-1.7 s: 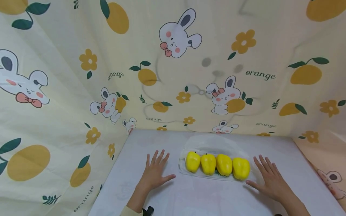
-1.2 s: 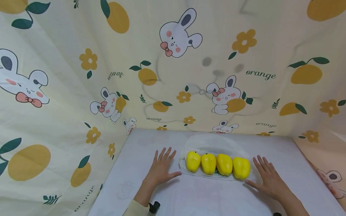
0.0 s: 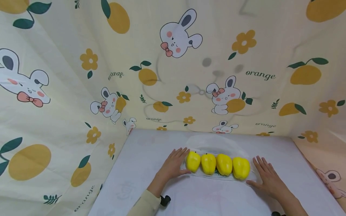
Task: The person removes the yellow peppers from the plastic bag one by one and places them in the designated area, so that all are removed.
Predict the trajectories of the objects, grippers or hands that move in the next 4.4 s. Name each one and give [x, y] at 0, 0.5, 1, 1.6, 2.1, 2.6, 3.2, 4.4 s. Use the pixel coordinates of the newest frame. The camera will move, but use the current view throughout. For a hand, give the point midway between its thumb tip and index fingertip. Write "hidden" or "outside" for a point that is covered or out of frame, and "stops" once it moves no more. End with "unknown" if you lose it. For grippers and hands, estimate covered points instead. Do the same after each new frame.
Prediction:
yellow bell pepper: [193, 161] [193, 161] [193, 161] [189, 157] [181, 153] [175, 151] [173, 152] [173, 154]
left hand: [193, 161] [195, 161] [195, 161] [190, 156] [181, 153] [176, 150] [174, 152] [175, 153]

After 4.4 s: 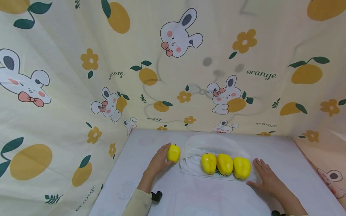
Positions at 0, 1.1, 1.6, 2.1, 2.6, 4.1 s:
left hand: [176, 153] [186, 154] [193, 157] [201, 160] [206, 163] [209, 162]

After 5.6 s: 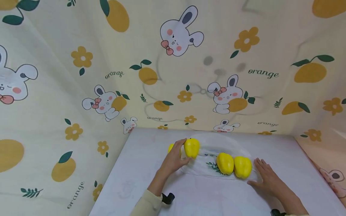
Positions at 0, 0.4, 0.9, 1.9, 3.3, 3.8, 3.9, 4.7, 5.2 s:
yellow bell pepper: [192, 148] [183, 146] [173, 144] [160, 143] [162, 151] [161, 154] stops
left hand: [192, 149] [183, 146] [174, 144] [161, 144] [163, 150] [162, 152] stops

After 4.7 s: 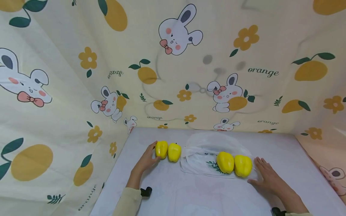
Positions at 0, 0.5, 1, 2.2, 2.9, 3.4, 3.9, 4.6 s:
left hand: [162, 149] [162, 149] [163, 147] [180, 147] [191, 151] [201, 155] [208, 157] [218, 161]

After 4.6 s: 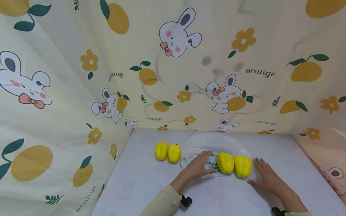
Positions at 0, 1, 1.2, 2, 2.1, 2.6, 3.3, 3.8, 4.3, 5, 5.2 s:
yellow bell pepper: [225, 163] [225, 163] [225, 163] [223, 163] [221, 163] [212, 161] [200, 156] [190, 152] [178, 146] [162, 142] [157, 141]
left hand: [218, 161] [227, 161] [228, 161] [224, 162] [223, 162] [214, 160] [201, 156] [191, 151] [179, 146] [163, 141] [159, 141]

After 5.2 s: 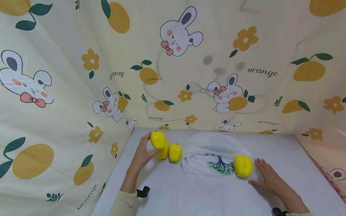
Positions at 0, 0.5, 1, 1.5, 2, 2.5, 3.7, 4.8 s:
yellow bell pepper: [158, 140] [150, 142] [146, 143] [145, 145] [148, 148] stops
left hand: [159, 140] [151, 141] [147, 143] [147, 145] [149, 147] [150, 147] [150, 146] [164, 139]

